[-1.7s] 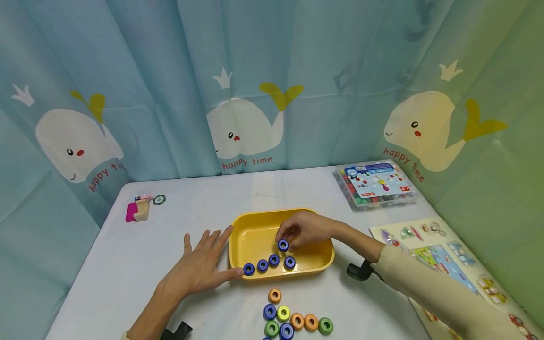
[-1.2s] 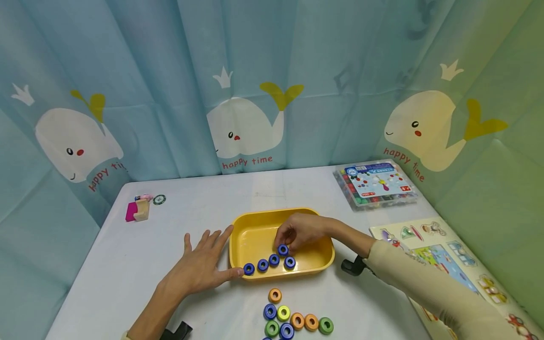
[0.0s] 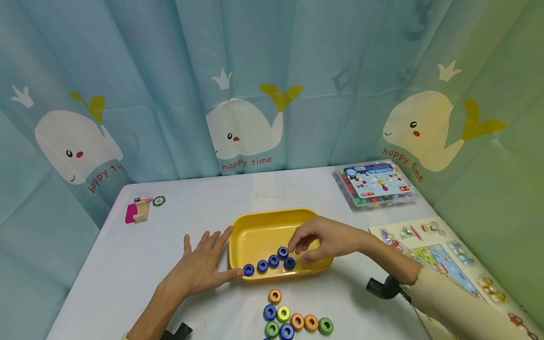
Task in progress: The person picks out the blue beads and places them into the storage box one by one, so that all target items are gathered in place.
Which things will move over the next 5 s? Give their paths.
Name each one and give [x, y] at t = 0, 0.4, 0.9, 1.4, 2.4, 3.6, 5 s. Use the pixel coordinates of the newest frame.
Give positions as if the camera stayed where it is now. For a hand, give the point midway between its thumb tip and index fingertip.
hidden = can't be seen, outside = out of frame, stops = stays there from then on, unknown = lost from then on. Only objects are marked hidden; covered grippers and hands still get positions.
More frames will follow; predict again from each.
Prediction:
blue ring bead: [286, 331] [286, 331] [286, 331] [287, 332] [290, 334] [293, 316] [269, 239]
right hand: [306, 258] [303, 311] [297, 333] [297, 334] [299, 337] [303, 317] [280, 242]

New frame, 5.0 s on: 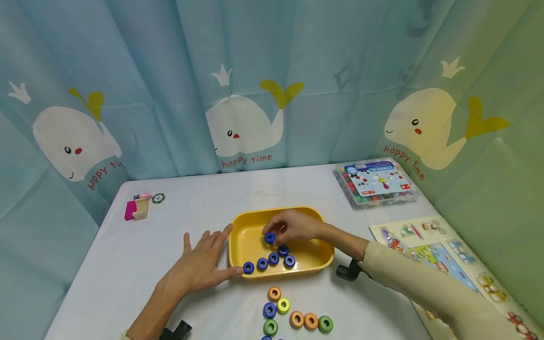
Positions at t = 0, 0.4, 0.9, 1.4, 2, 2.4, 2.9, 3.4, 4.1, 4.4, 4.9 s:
blue ring bead: [269, 310] [269, 310] [269, 310] [269, 310] [269, 310] [269, 310] [269, 310] [269, 311] [279, 296] [284, 262] [279, 236]
right hand: [280, 240] [277, 244] [278, 247] [279, 239] [286, 299] [280, 311] [277, 314] [277, 314] [289, 299] [294, 265] [290, 237]

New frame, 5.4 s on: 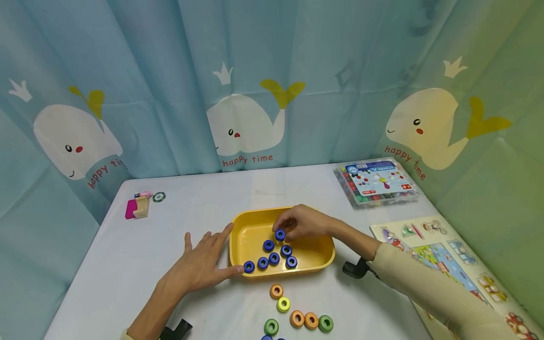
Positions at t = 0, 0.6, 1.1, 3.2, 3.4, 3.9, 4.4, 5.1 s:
right hand: [290, 236] [289, 241] [289, 239] outside outside outside outside outside

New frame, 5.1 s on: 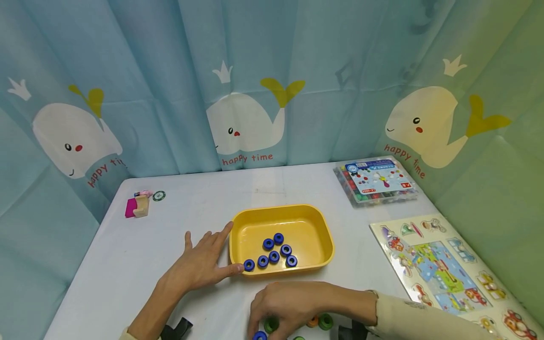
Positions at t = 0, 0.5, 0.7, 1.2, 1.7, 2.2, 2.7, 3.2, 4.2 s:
blue ring bead: [260, 336] [267, 285] [264, 257] [257, 243] [256, 243] [255, 248] stops
right hand: outside [276, 286] [274, 260] [268, 244] [267, 244] [264, 249] [268, 237] [297, 305] outside

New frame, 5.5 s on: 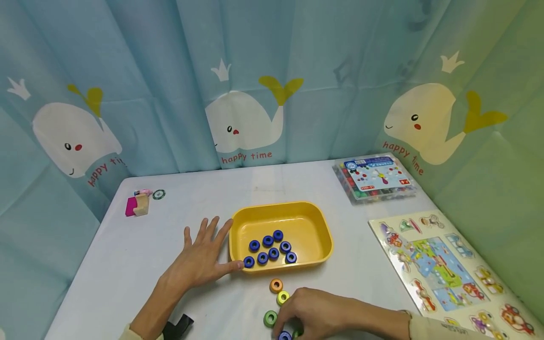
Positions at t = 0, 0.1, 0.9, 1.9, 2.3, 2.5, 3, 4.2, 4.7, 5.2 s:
blue ring bead: [285, 336] [285, 335] [296, 249] [291, 235] [294, 239] stops
right hand: outside outside [307, 252] [302, 236] [303, 239] [302, 239] [302, 238] outside outside outside

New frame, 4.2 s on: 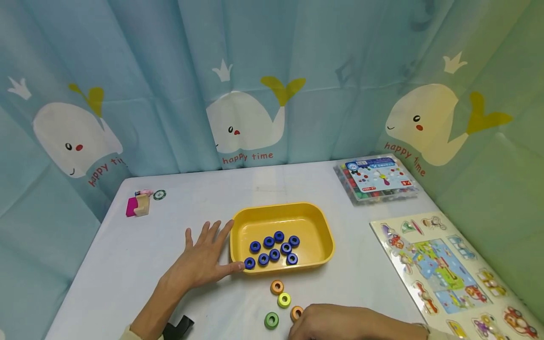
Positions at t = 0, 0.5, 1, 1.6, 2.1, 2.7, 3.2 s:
blue ring bead: hidden hidden hidden [298, 285] [287, 240] [289, 228] hidden
right hand: outside outside outside [309, 287] [298, 241] [299, 230] unknown

